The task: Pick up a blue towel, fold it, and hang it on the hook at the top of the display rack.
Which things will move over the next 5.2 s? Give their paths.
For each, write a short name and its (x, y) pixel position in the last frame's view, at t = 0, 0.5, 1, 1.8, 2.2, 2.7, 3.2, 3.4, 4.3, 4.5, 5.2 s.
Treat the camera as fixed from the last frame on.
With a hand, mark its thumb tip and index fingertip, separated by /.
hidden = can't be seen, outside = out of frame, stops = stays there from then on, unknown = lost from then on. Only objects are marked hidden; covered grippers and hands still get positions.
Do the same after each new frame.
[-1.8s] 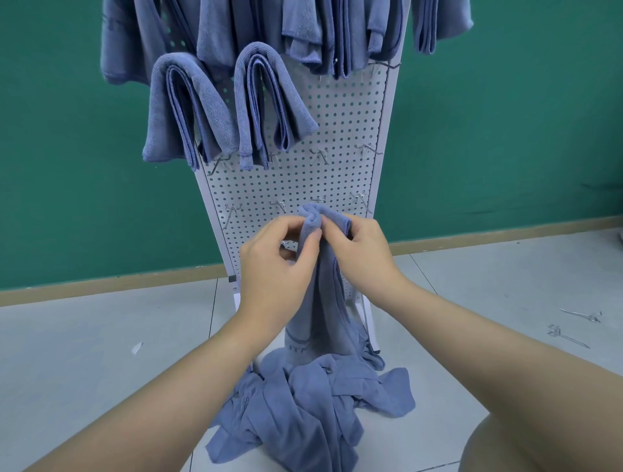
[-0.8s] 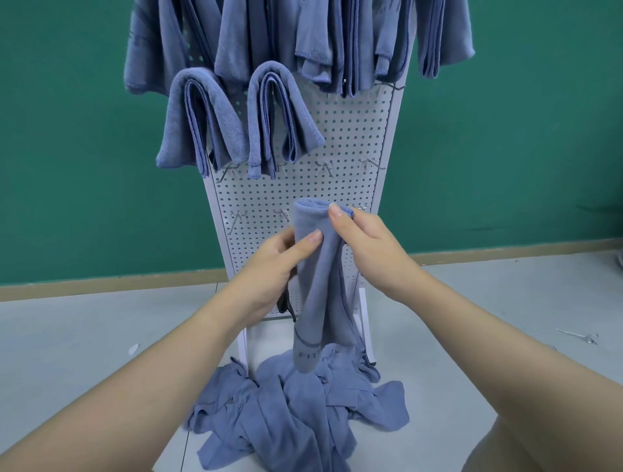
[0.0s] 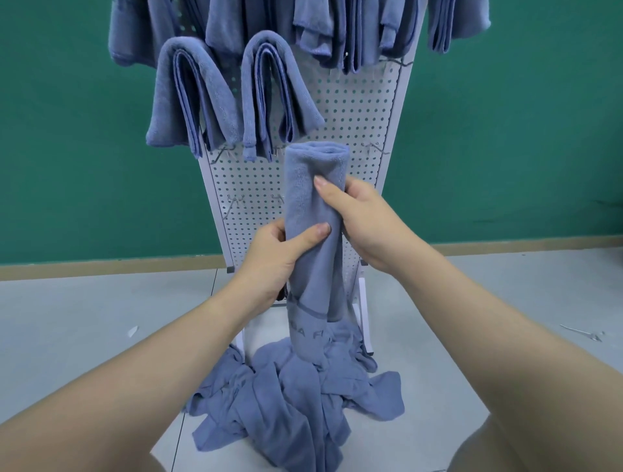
blue towel: (315, 248) (327, 218) (338, 216) (317, 239) (328, 240) (307, 239) (268, 253) (259, 258) (298, 237) (322, 219) (343, 121)
left hand: (324, 227)/(325, 225) (343, 258)/(334, 255) (337, 297)/(337, 289) (330, 270)/(328, 259) (330, 322)/(332, 309) (312, 261)/(309, 246) (286, 248)/(286, 232) (272, 236)/(276, 224) (285, 207)/(277, 200) (310, 220)/(309, 187) (335, 124)/(349, 98)
right hand: (317, 181)/(301, 187) (333, 149)/(316, 152) (359, 141)/(337, 149) (336, 157)/(312, 164) (349, 153)/(326, 157) (322, 164)/(305, 172) (320, 207)/(325, 225) (327, 209)/(339, 218) (327, 208)/(314, 193) (338, 197)/(325, 201) (358, 119)/(367, 135)

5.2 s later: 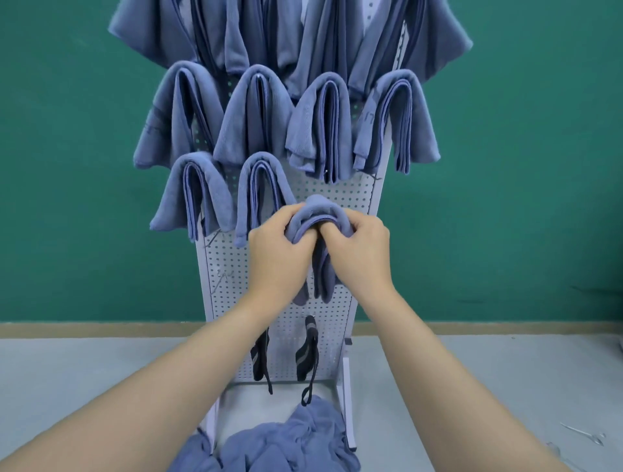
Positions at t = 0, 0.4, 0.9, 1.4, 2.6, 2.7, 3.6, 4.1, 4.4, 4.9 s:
blue towel: (317, 229) (334, 170) (329, 171) (324, 187) (319, 202) stops
blue towel: hidden hidden hidden hidden hidden hidden outside (235, 390) (220, 378) (239, 420)
left hand: (311, 230)/(322, 211) (324, 158)/(339, 150) (319, 161)/(326, 157) (313, 175)/(328, 172) (257, 314)/(256, 290) (239, 343)/(239, 324) (243, 430)/(226, 435) (236, 329)/(223, 342) (210, 296)/(207, 309) (248, 314)/(261, 317)
right hand: (331, 227)/(334, 245) (349, 158)/(353, 174) (347, 163)/(339, 168) (334, 180)/(334, 192) (307, 304)/(305, 290) (288, 346)/(281, 331) outside/(249, 443) (247, 375)/(265, 389) (287, 333)/(288, 344) (281, 367)/(307, 382)

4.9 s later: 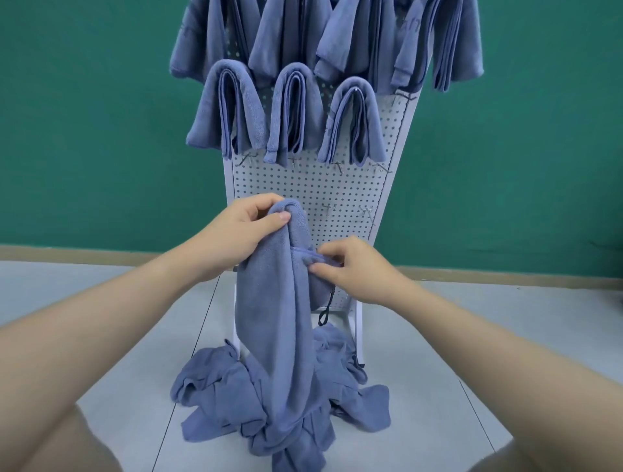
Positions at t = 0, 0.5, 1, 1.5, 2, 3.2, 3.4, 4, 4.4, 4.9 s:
blue towel: (279, 302) (303, 271) (322, 280) (314, 290) (298, 270) (284, 288) (285, 287) (289, 302) (300, 298) (288, 282)
left hand: (289, 211)/(299, 217) (248, 232)/(245, 242) (315, 269)/(322, 244) (315, 275)/(312, 277) (291, 230)/(296, 228) (300, 228)/(306, 233) (298, 230)/(307, 239) (289, 247)/(283, 255) (260, 244)/(258, 250) (257, 222)/(251, 240)
right hand: (313, 267)/(339, 276) (361, 222)/(382, 240) (335, 208)/(350, 224) (334, 204)/(331, 222) (315, 252)/(316, 260) (298, 278)/(301, 283) (303, 251)/(306, 263) (311, 256)/(305, 255) (346, 235)/(365, 258) (347, 229)/(334, 235)

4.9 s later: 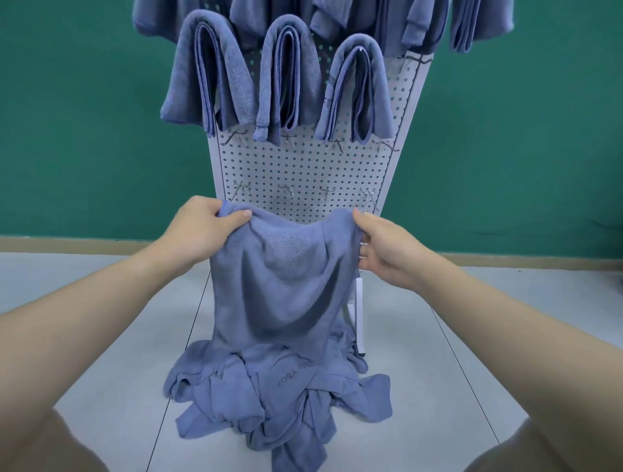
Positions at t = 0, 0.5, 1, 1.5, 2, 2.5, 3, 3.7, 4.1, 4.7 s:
blue towel: (284, 277) (298, 301) (288, 288) (304, 294) (298, 290) (293, 280) (294, 284) (288, 261) (287, 269) (293, 258)
left hand: (247, 210)/(241, 231) (262, 262)/(275, 249) (243, 222)/(248, 231) (259, 224)/(265, 225) (248, 230)/(250, 226) (244, 202)/(250, 217) (240, 222)/(247, 223) (222, 191)/(227, 198) (219, 187)/(227, 195) (221, 186)/(226, 194)
right hand: (349, 216)/(334, 224) (344, 229)/(345, 248) (341, 241)/(337, 235) (349, 208)/(356, 243) (345, 227)/(341, 227) (349, 216)/(344, 226) (348, 228)/(346, 232) (367, 226)/(357, 223) (366, 215)/(357, 223) (369, 214)/(370, 228)

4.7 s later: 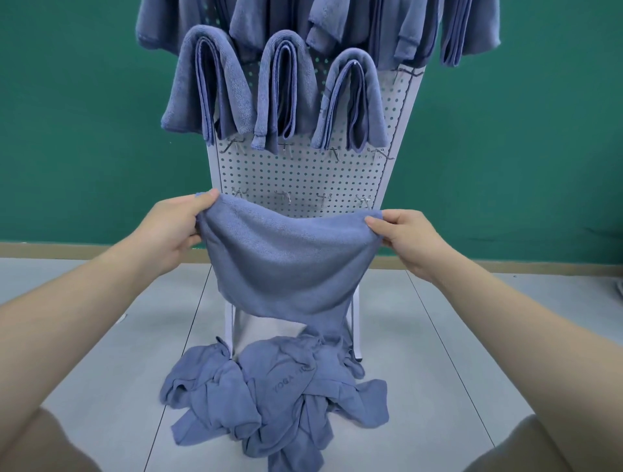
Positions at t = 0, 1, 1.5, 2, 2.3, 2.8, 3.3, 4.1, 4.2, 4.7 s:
blue towel: (289, 263) (292, 252) (299, 252) (299, 249) (294, 249) (291, 250) (303, 277) (299, 283) (294, 287) (291, 319)
left hand: (219, 193)/(224, 201) (221, 196)/(221, 194) (215, 187)/(217, 202) (221, 191)/(229, 191) (209, 182)/(219, 189) (206, 185)/(207, 182) (231, 241)/(221, 236) (221, 230)/(212, 236) (223, 235)/(216, 241) (275, 245)/(266, 257)
right hand: (363, 220)/(365, 234) (376, 204)/(380, 213) (382, 200)/(371, 195) (391, 194)/(377, 203) (389, 196)/(375, 205) (385, 205)/(378, 207) (386, 222)/(392, 215) (378, 239)/(385, 248) (366, 244)/(372, 252) (321, 242)/(323, 248)

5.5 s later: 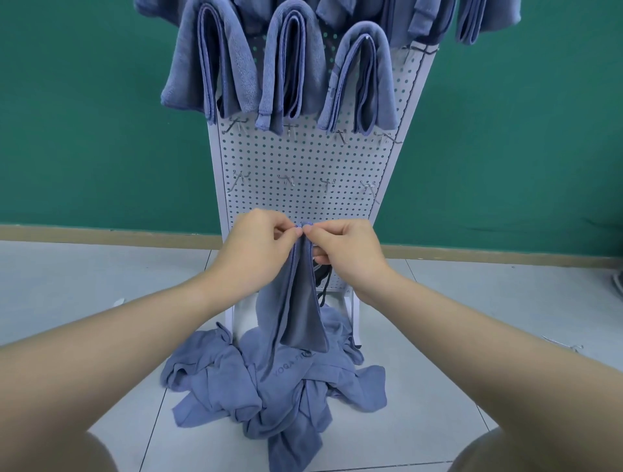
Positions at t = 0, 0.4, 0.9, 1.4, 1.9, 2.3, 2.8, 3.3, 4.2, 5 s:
blue towel: (292, 297) (297, 295) (309, 286) (318, 272) (313, 273) (319, 271) (317, 263) (331, 273) (299, 238) (300, 255)
left hand: (296, 226)/(297, 241) (299, 222)/(295, 231) (304, 222)/(314, 210) (300, 258)/(289, 261) (292, 237)/(307, 222) (279, 256)/(240, 254) (284, 253)/(254, 259) (298, 250)/(272, 257) (253, 148)/(250, 185) (305, 200)/(291, 191)
right hand: (305, 226)/(299, 234) (310, 223)/(304, 231) (325, 209)/(316, 215) (344, 197)/(348, 222) (356, 207)/(354, 226) (348, 210)/(346, 227) (350, 197)/(352, 218) (366, 188)/(364, 210) (328, 160)/(352, 204) (324, 200)/(344, 233)

